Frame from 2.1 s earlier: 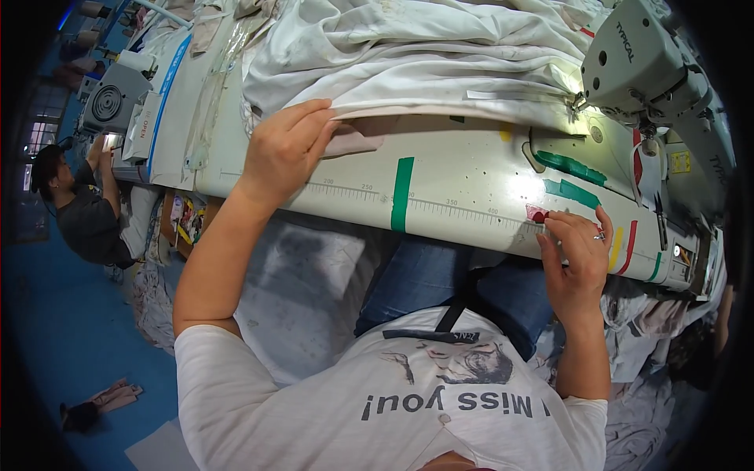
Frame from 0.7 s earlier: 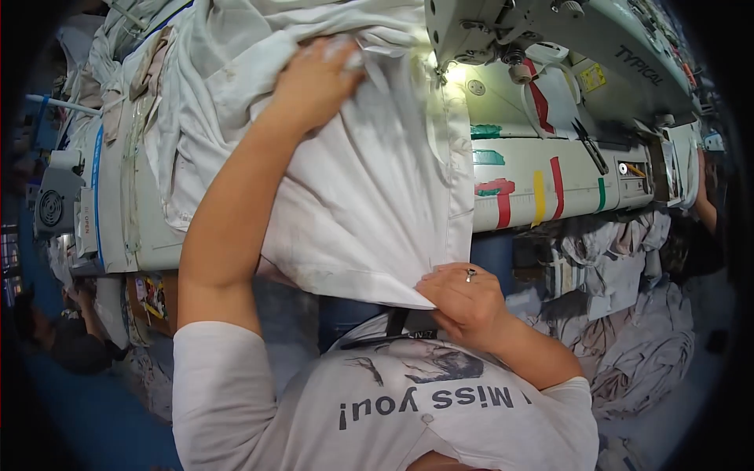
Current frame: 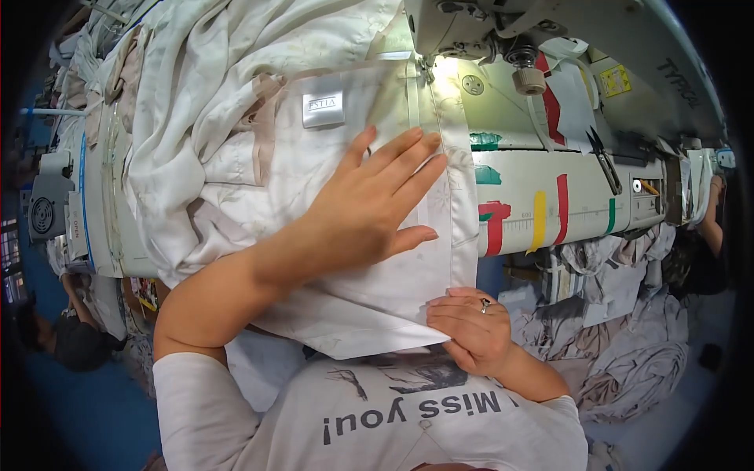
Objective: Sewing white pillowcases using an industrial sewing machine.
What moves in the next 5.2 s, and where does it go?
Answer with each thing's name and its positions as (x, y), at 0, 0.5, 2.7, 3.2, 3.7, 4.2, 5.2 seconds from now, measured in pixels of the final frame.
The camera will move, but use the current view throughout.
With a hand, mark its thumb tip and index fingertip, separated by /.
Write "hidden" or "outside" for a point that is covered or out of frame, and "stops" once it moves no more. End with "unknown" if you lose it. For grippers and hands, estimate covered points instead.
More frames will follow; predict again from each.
large white satin pillowcase: (300, 165) (297, 142) (317, 120) (313, 107) (279, 66) (267, 55) (283, 73)
left hand: (421, 212)/(438, 153) (409, 175)/(436, 118) (401, 20)/(408, 21) (402, 42)/(414, 29) outside outside (408, 159)/(430, 112)
right hand: (442, 336)/(431, 321) (438, 320)/(424, 296) (470, 211)/(451, 191) (465, 185)/(441, 163) (462, 164)/(439, 149) (466, 168)/(448, 151) (460, 161)/(445, 142)

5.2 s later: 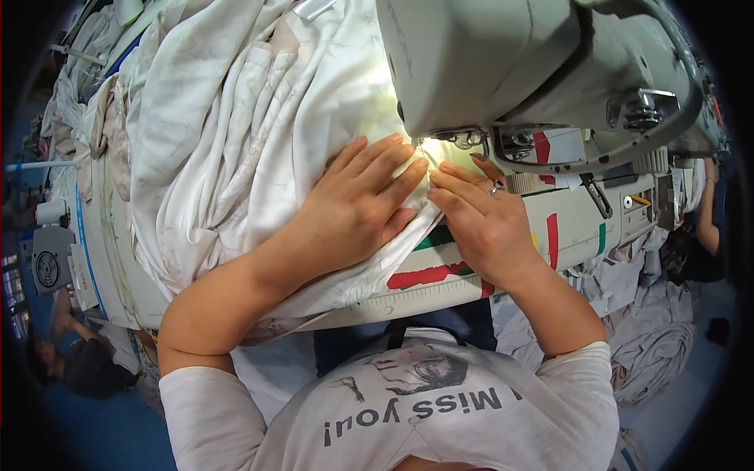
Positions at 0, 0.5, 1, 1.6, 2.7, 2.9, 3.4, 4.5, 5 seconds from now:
large white satin pillowcase: (271, 135) (271, 100) (267, 101) (267, 96) (293, 104) (257, 147) (264, 195) (255, 128) (256, 112)
left hand: (403, 212)/(422, 166) (389, 70)/(389, 68) (414, 5)/outside outside (391, 182)/(405, 161) (426, 212)/(430, 172) (462, 192)/(434, 148) (395, 180)/(415, 154) (397, 211)/(414, 161)
right hand: (454, 208)/(438, 193) (460, 192)/(438, 174) (468, 204)/(450, 192) (471, 186)/(445, 173) (470, 180)/(453, 158) (477, 186)/(464, 165) (500, 78)/(502, 68) (458, 173)/(446, 157) (442, 184)/(436, 153)

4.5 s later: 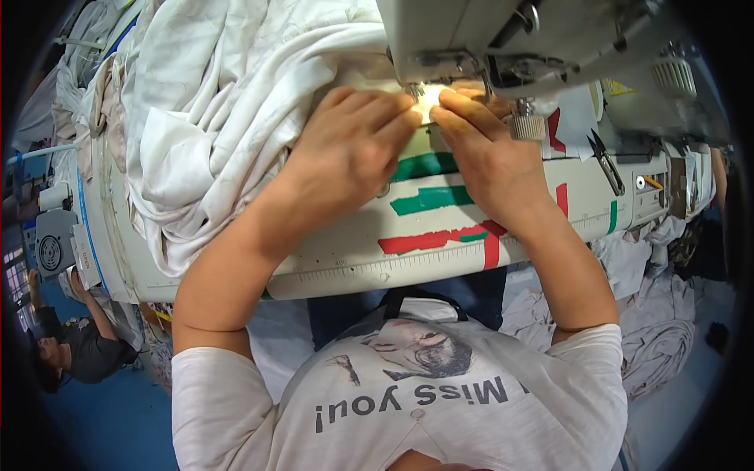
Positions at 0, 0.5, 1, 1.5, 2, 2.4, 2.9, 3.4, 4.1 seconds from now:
large white satin pillowcase: (247, 94) (248, 78) (251, 65) (245, 75) (243, 74) (244, 71) (238, 73) (220, 77) (90, 202)
left hand: (394, 144)/(414, 116) (396, 177)/(413, 124) (392, 162)/(399, 105) (390, 160)/(401, 98) (394, 162)/(407, 99) (395, 171)/(410, 106) (388, 163)/(401, 97) (365, 124)/(380, 66) (79, 344)/(58, 356)
right hand: (461, 139)/(448, 121) (444, 150)/(437, 116) (433, 147)/(441, 102) (439, 143)/(446, 98) (501, 91)/(520, 102) (502, 95)/(514, 95) (498, 115)/(509, 113) (519, 127)/(521, 116) (427, 241)/(423, 243)

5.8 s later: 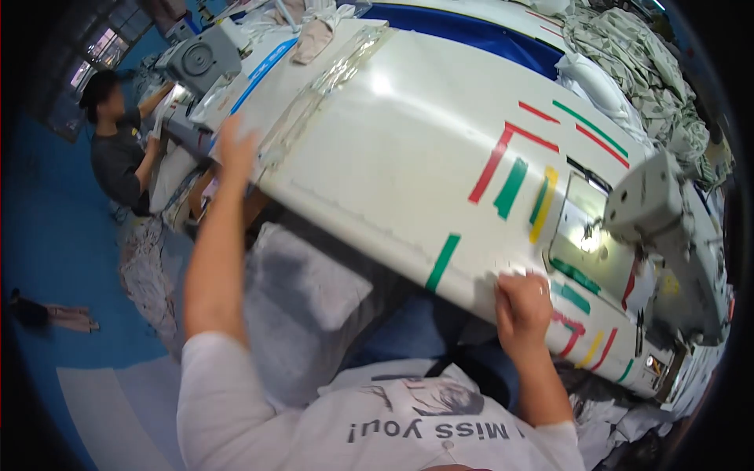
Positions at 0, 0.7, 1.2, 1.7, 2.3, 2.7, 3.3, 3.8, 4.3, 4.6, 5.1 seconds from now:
beige and white pillowcase: (315, 38) (340, 12) (409, 115) (408, 90) (407, 83) (370, 83) (470, 130) (494, 125) (507, 131) (514, 132) (531, 147)
left hand: (254, 131)/(242, 113) (372, 25)/(384, 28) (489, 213)/(496, 208) (474, 214)/(480, 175) (486, 164)/(487, 163) outside (552, 221)/(565, 199) (567, 259)/(590, 220) (567, 262)/(591, 219) (564, 259)/(583, 224) (553, 279)/(582, 264)
right hand: (507, 292)/(506, 285) (508, 303)/(510, 290) (521, 287)/(527, 265) (510, 217)/(506, 205) (541, 197)/(541, 193) (452, 249)/(453, 243) (536, 305)/(551, 277) (553, 305)/(570, 280) stops

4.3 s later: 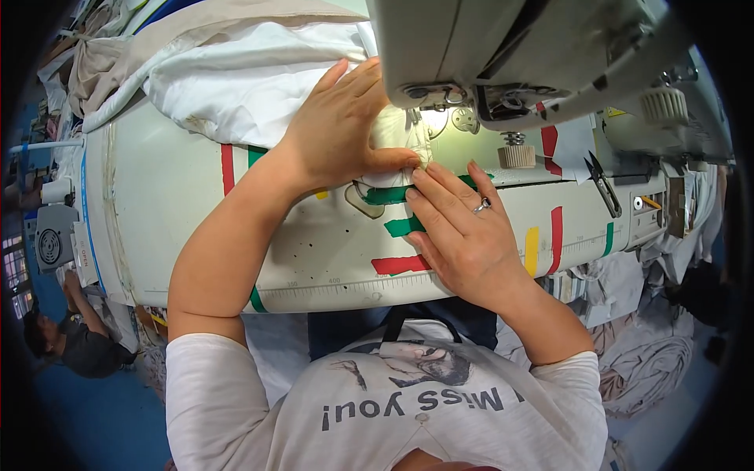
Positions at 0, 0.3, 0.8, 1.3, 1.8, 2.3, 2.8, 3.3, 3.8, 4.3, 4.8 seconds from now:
white ribbon tie: hidden hidden hidden hidden (419, 184) (442, 124) (446, 123) (436, 122) (447, 122) (443, 117) (439, 113)
left hand: (408, 162)/(405, 83) (398, 165)/(395, 100) (394, 207)/(422, 159) (397, 206)/(418, 160) (369, 190)/(353, 196) (386, 164)/(403, 146) (385, 154)/(400, 135) (382, 145)/(399, 130) (388, 155)/(401, 134) (384, 145)/(400, 123) (384, 158)/(404, 131)
right hand: (420, 238)/(413, 198) (419, 238)/(413, 199) (418, 236)/(419, 194) (522, 161)/(525, 145) (498, 195)/(497, 188) (505, 131)/(507, 132) (511, 121)/(515, 115) (474, 175)/(481, 134) (478, 164)/(485, 131) (470, 167)/(481, 142) (474, 167)/(482, 136)

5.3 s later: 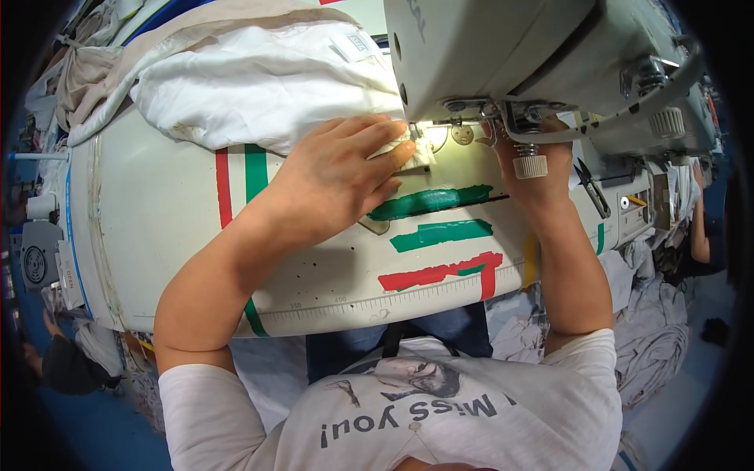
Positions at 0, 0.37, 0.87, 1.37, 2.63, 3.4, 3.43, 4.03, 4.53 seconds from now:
beige and white pillowcase: (242, 80) (251, 78) (252, 73) (246, 77) (100, 99) hidden hidden hidden hidden
white floral pillowcase: (269, 371) (269, 371) (269, 371) (269, 371) (269, 371) (269, 371) (269, 371) (216, 409) (219, 396)
left hand: (392, 182)/(411, 149) (393, 196)/(415, 160) (389, 182)/(408, 149) (389, 184)/(406, 149) (98, 80)/(94, 80) (219, 364)/(205, 368) (246, 360)/(229, 362) (286, 353)/(285, 355) (292, 345)/(277, 341)
right hand: (487, 129)/(492, 120) (487, 129)/(505, 138) (482, 132)/(486, 121) (494, 130)/(507, 136) (401, 278)/(390, 269) (378, 340)/(357, 347) (373, 346)/(354, 353) (370, 382)/(354, 388) (348, 367)/(333, 371)

